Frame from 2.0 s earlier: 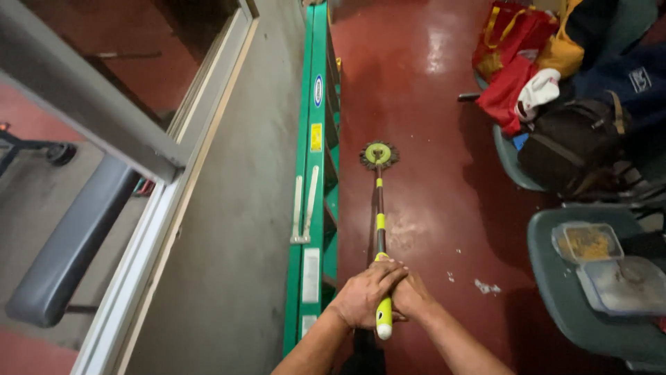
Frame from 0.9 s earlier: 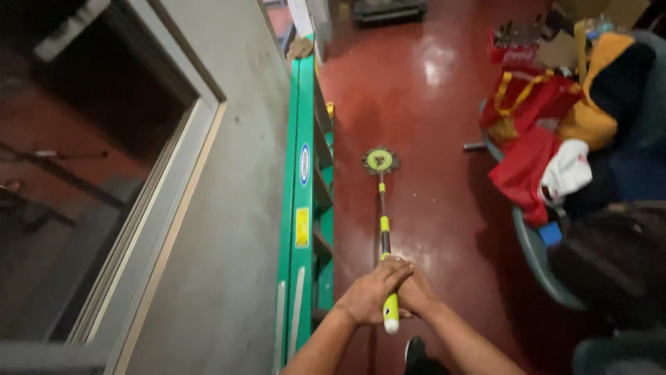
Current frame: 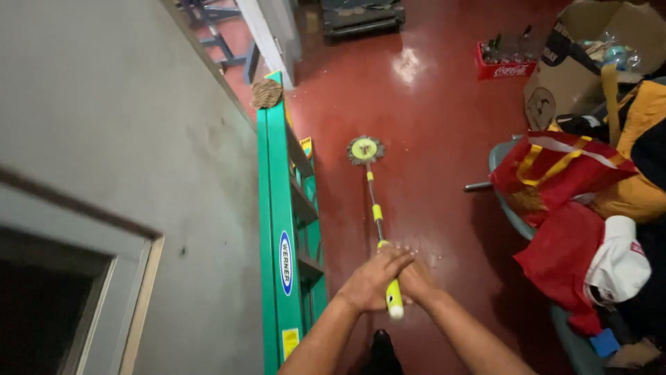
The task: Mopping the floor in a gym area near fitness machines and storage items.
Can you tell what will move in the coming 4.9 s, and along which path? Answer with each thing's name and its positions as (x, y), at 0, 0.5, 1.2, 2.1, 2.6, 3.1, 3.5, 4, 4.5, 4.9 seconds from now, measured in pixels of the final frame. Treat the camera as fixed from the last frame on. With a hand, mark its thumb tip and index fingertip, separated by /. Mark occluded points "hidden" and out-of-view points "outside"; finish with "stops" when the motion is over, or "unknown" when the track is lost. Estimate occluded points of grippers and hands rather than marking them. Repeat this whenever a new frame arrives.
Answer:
lime-green spin mop: (377, 213) (374, 127) (380, 49) (350, 32) (372, 65) (391, 112) (388, 178) (417, 254) (458, 371) outside
left hand: (409, 298)/(411, 250) (400, 190)/(399, 151) (401, 86)/(399, 55) (366, 72)/(364, 42) (399, 111)/(392, 80) (422, 174)/(417, 137) (411, 261)/(412, 221) (460, 369)/(452, 313) outside outside
right hand: (383, 265)/(382, 254) (373, 186)/(372, 175) (373, 104)/(371, 97) (352, 82)/(348, 80) (377, 122)/(371, 111) (394, 167)/(389, 161) (390, 245)/(386, 232) (419, 328)/(412, 308) outside outside

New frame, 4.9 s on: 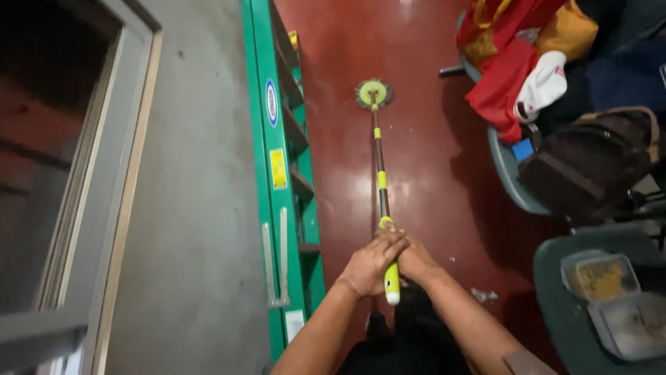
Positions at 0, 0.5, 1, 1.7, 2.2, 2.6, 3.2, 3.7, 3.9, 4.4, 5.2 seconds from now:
lime-green spin mop: (382, 180) (400, 254) (445, 342) outside outside outside outside (457, 367) (452, 302) (456, 159) (410, 38)
left hand: (404, 284)/(406, 241) outside/(433, 331) outside outside outside outside outside outside outside (482, 261)/(490, 214) (428, 105)/(437, 69)
right hand: (384, 241)/(378, 230) (405, 312)/(396, 303) outside outside outside outside outside outside (442, 370)/(436, 358) (445, 225)/(438, 214) (407, 112)/(406, 93)

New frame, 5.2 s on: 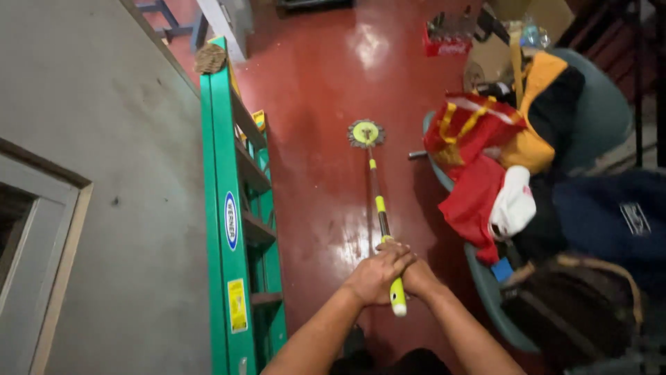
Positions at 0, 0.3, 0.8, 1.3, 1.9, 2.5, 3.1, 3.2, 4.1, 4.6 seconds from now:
lime-green spin mop: (380, 204) (378, 162) (391, 108) (390, 111) (382, 207) (451, 329) outside outside outside outside
left hand: (406, 295)/(413, 258) (402, 239)/(406, 200) (420, 170)/(417, 135) (427, 180)/(423, 137) (414, 316)/(405, 287) outside outside outside outside outside
right hand: (382, 279)/(380, 254) (378, 226)/(374, 207) (390, 166)/(385, 155) (396, 158)/(392, 138) (385, 244)/(379, 243) outside/(439, 363) outside outside outside outside

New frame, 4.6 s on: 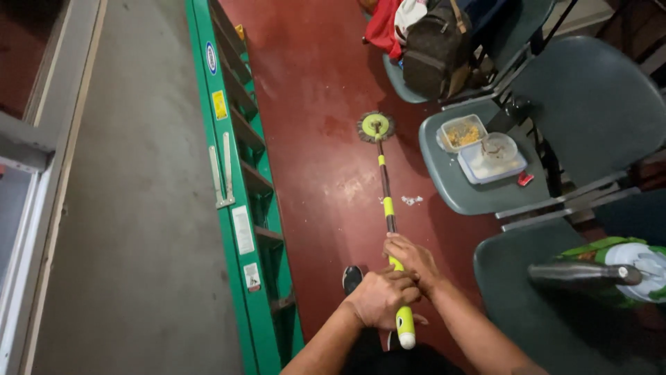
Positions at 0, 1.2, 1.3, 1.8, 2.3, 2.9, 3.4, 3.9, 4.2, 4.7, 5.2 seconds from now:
lime-green spin mop: (388, 206) (358, 35) (361, 25) (364, 10) (335, 33) (294, 47) (314, 48) (297, 15) outside outside outside
left hand: (422, 324)/(412, 299) (362, 78)/(366, 62) (364, 68)/(369, 52) (361, 57)/(367, 41) (327, 81)/(335, 62) (283, 93)/(277, 61) (315, 70)/(309, 47) outside outside outside outside
right hand: (393, 256)/(389, 254) (354, 82)/(353, 80) (355, 72)/(359, 71) (355, 58)/(355, 52) (333, 81)/(331, 80) (292, 98)/(297, 88) (318, 80)/(317, 77) (305, 32)/(308, 29) outside outside outside

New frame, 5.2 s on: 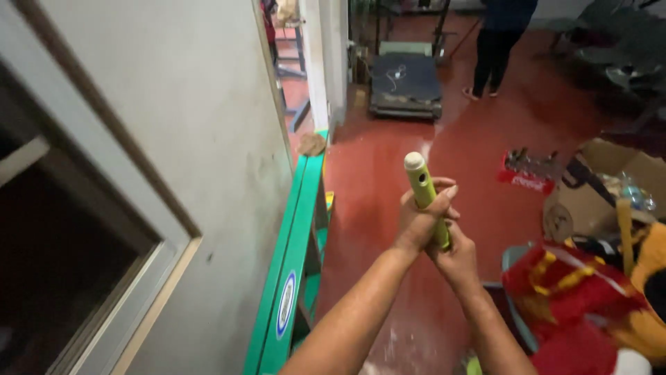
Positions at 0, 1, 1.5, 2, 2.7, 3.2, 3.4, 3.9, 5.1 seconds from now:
lime-green spin mop: (442, 240) (418, 142) (433, 129) (475, 123) (529, 133) (506, 105) (500, 88) (431, 102) (475, 200)
left hand: (452, 192)/(452, 185) (418, 102)/(419, 106) (436, 81)/(422, 77) (486, 81)/(483, 75) (560, 103)/(566, 104) (537, 86)/(549, 89) (500, 74)/(513, 71) (420, 81)/(424, 82) (445, 161)/(454, 169)
right hand: (425, 238)/(433, 220) (407, 144)/(416, 143) (424, 138)/(430, 134) (469, 132)/(477, 134) (527, 137)/(537, 144) (524, 113)/(541, 109) (503, 100)/(514, 99) (432, 120)/(431, 124) (454, 206)/(448, 210)

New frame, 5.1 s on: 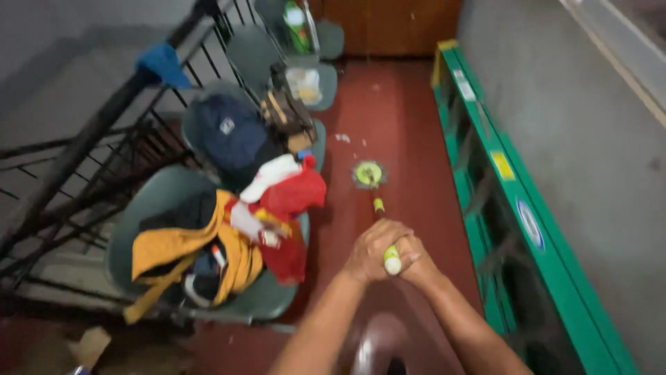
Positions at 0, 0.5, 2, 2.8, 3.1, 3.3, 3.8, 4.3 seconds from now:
lime-green spin mop: (379, 206) (363, 131) (376, 6) (379, 16) (395, 13) (395, 36) (387, 70) (396, 89)
left hand: (418, 257)/(408, 234) (379, 161)/(376, 146) (389, 24)/(389, 13) (395, 29)/(390, 14) (416, 39)/(412, 14) (416, 41)/(420, 25) (402, 82)/(406, 67) (417, 96)/(424, 92)
right hand: (384, 253)/(391, 254) (365, 181)/(367, 181) (377, 35)/(376, 35) (379, 50)/(381, 51) (392, 45)/(391, 44) (407, 67)/(400, 68) (400, 100)/(393, 101) (394, 138)/(392, 129)

